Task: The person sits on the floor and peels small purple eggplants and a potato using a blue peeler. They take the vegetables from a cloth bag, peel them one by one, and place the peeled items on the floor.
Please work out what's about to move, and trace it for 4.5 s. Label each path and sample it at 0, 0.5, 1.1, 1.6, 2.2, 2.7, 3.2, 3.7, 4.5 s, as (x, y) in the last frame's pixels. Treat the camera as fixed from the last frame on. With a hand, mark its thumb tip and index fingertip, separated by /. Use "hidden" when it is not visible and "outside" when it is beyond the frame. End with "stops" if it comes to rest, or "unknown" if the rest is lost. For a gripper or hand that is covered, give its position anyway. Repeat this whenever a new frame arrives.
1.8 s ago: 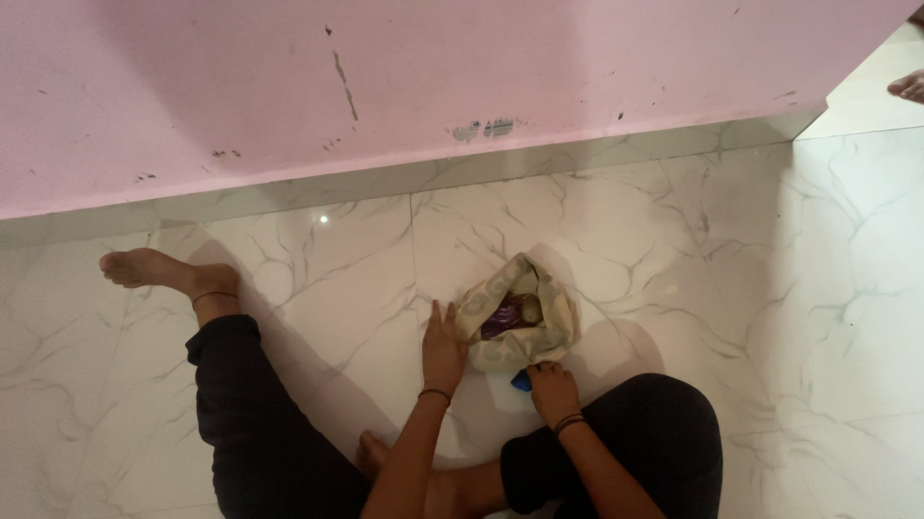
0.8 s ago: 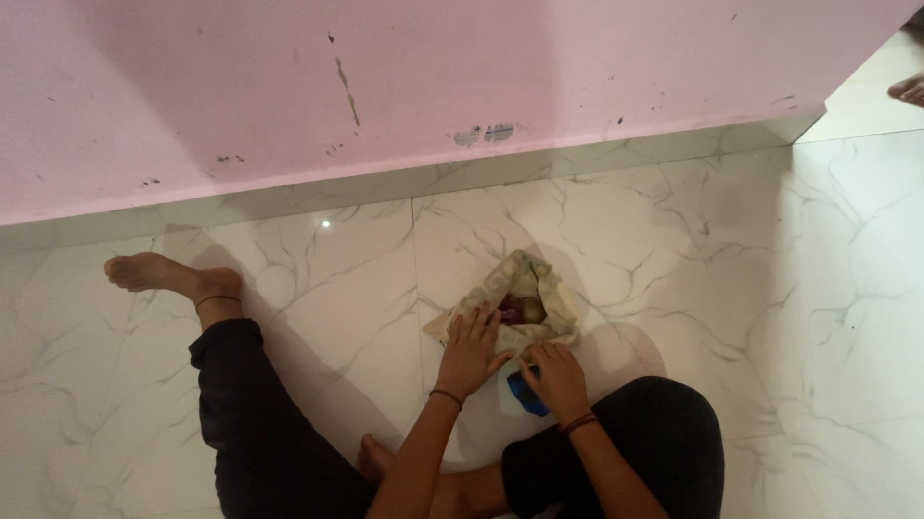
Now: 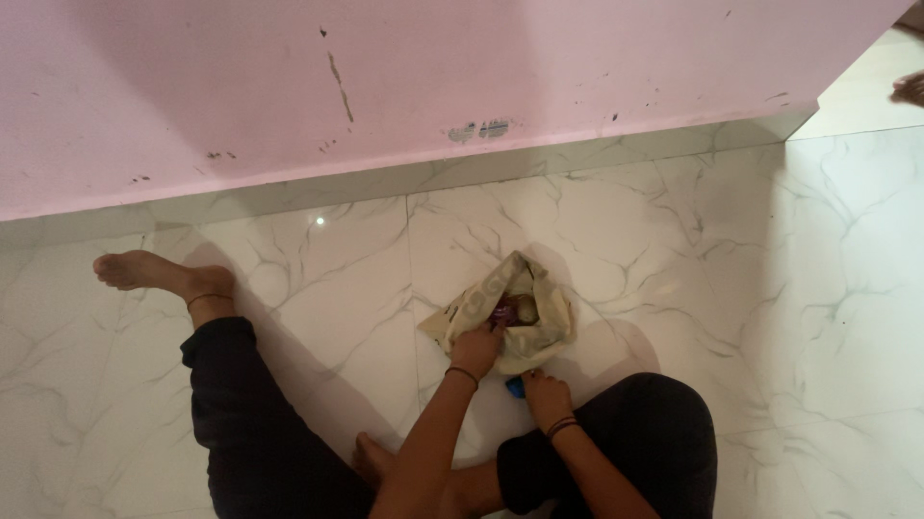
beige cloth bag: (508, 314) (502, 318) (470, 351) (392, 353) (390, 355) (337, 365) stops
blue peeler: (515, 386) (567, 351) hidden hidden (503, 371) (507, 371) (502, 377) (506, 358) (489, 311)
small purple eggplant: (502, 313) (502, 313) (502, 313) hidden hidden hidden (315, 347) (439, 330) (475, 330)
left hand: (491, 342)/(501, 317) (494, 342)/(476, 331) (436, 377)/(422, 372) (389, 385)/(394, 344) (385, 353)/(378, 336) (327, 376)/(316, 352) (345, 378)/(312, 356) (441, 325)/(458, 325) (472, 319)/(488, 312)
right hand: (534, 386)/(533, 376) (569, 357)/(572, 345) (535, 357)/(526, 333) (443, 380)/(430, 364) (514, 378)/(499, 363) (518, 376)/(503, 362) (515, 378)/(500, 368) (517, 361)/(504, 345) (500, 322)/(492, 307)

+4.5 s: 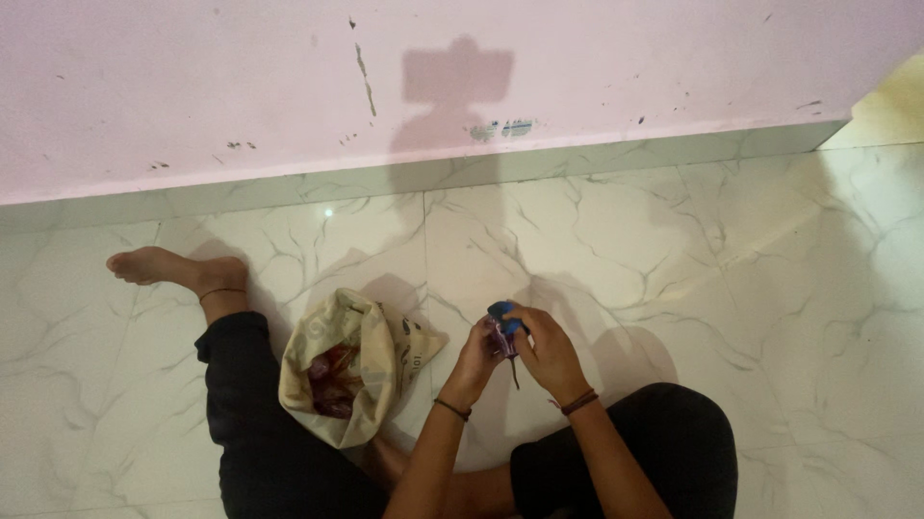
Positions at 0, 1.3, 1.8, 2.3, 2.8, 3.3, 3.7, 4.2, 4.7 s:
blue peeler: (507, 317) (516, 316) (502, 366) (514, 315) (504, 343) (527, 321) (517, 323) (507, 365) (505, 314)
right hand: (518, 329)/(510, 313) (517, 318)/(511, 301) (511, 381)/(502, 362) (521, 325)/(513, 301) (521, 361)/(511, 337) (534, 333)/(528, 307) (523, 338)/(515, 310) (521, 373)/(512, 350) (515, 340)/(504, 312)

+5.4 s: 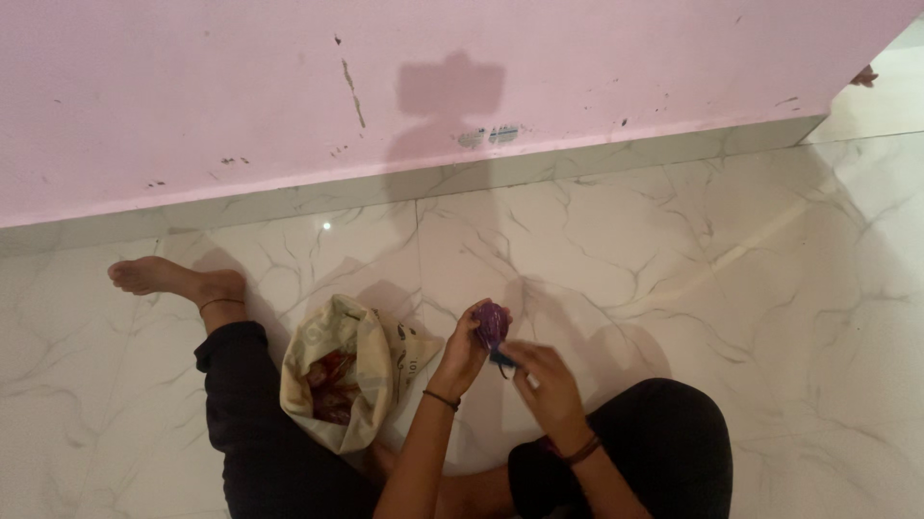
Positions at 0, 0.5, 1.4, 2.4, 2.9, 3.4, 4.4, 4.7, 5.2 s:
blue peeler: (502, 359) (510, 331) (513, 313) (521, 312) (511, 337) (534, 326) (535, 328) (510, 320) (508, 371)
left hand: (476, 314)/(490, 299) (488, 313)/(500, 302) (490, 312)/(501, 298) (494, 316)/(507, 303) (491, 313)/(506, 300) (490, 317)/(509, 304) (495, 317)/(502, 304) (493, 316)/(503, 303) (487, 318)/(490, 303)
right hand: (517, 367)/(505, 343) (518, 345)/(509, 315) (520, 325)/(511, 297) (531, 325)/(519, 297) (526, 359)/(512, 328) (544, 339)/(532, 314) (543, 342)/(531, 312) (520, 335)/(508, 306) (519, 381)/(505, 358)

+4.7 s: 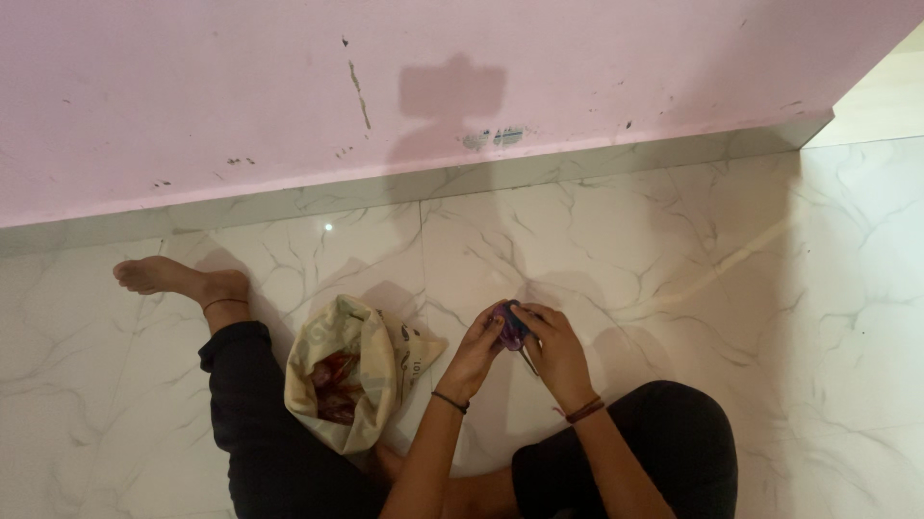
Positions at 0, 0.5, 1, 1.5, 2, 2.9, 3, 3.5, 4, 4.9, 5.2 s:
blue peeler: (515, 320) (513, 372) (515, 323) (508, 367) (509, 321) (514, 312) (507, 317) (498, 356) (512, 315) (510, 315) (506, 327)
small purple eggplant: (508, 329) (503, 327) (503, 332) (495, 325) (498, 331) (498, 334) (496, 334) (486, 326) (497, 333) stops
left hand: (498, 317)/(508, 304) (492, 318)/(495, 303) (489, 319)/(503, 307) (480, 314)/(497, 308) (483, 316)/(504, 309) (479, 318)/(505, 306) (479, 319)/(504, 305) (468, 315)/(489, 303) (486, 321)/(496, 307) stops
right hand: (525, 335)/(514, 306) (524, 382)/(510, 358) (524, 336)/(511, 307) (516, 381)/(502, 357) (521, 335)/(504, 304) (524, 329)/(511, 300) (518, 332)/(502, 304) (508, 379)/(493, 355) (521, 331)/(505, 303) (519, 332)/(508, 302) (512, 349)/(501, 318)

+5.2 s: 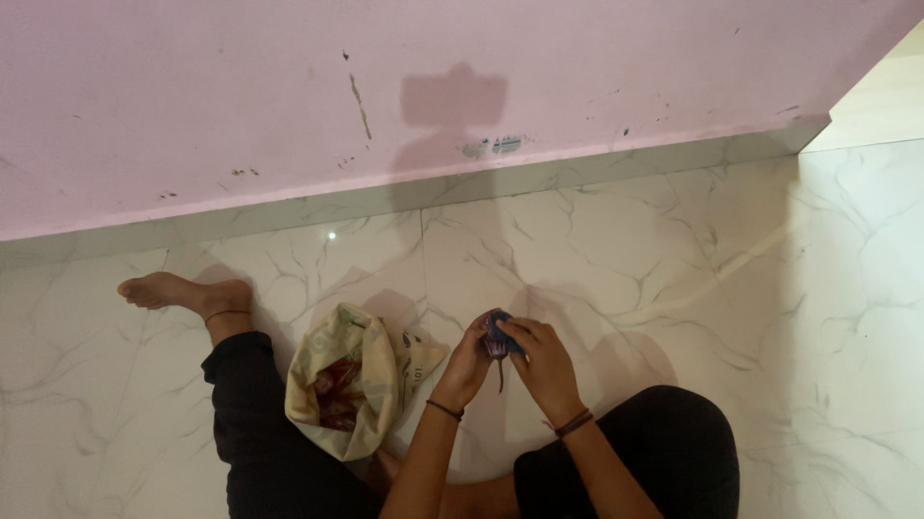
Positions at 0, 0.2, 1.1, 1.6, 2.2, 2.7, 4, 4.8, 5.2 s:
blue peeler: (505, 332) (502, 359) (507, 329) (516, 371) (495, 345) (512, 342) (500, 318) (514, 334) (506, 328)
right hand: (511, 353)/(500, 323) (508, 377)/(495, 351) (504, 339)/(504, 328) (512, 370)/(504, 352) (509, 361)/(492, 340) (516, 347)/(505, 325) (515, 326)/(499, 304) (520, 341)/(510, 322) (516, 341)/(505, 316)

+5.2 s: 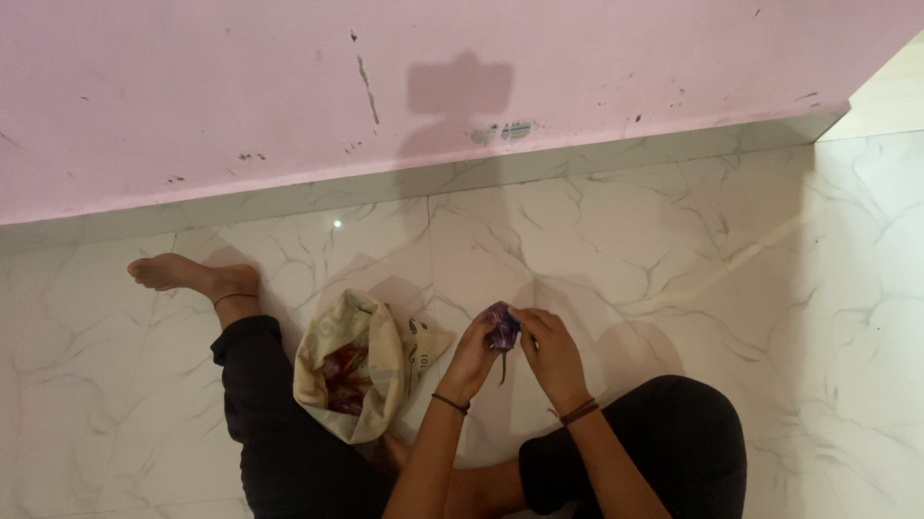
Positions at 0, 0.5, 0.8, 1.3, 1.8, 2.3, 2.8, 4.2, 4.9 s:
blue peeler: (513, 321) (516, 339) (508, 316) (503, 369) (501, 311) (497, 356) (504, 309) (506, 338) (503, 317)
left hand: (490, 321)/(503, 307) (482, 320)/(494, 303) (490, 324)/(508, 309) (480, 317)/(495, 312) (488, 321)/(500, 305) (479, 315)/(494, 312) (485, 317)/(503, 308) (469, 314)/(494, 310) (479, 311)/(493, 307)
right hand: (523, 334)/(511, 309) (527, 347)/(516, 326) (519, 324)/(507, 303) (513, 373)/(502, 356) (516, 323)/(502, 300) (512, 369)/(498, 348) (519, 320)/(506, 298) (513, 368)/(498, 336) (517, 324)/(499, 298)

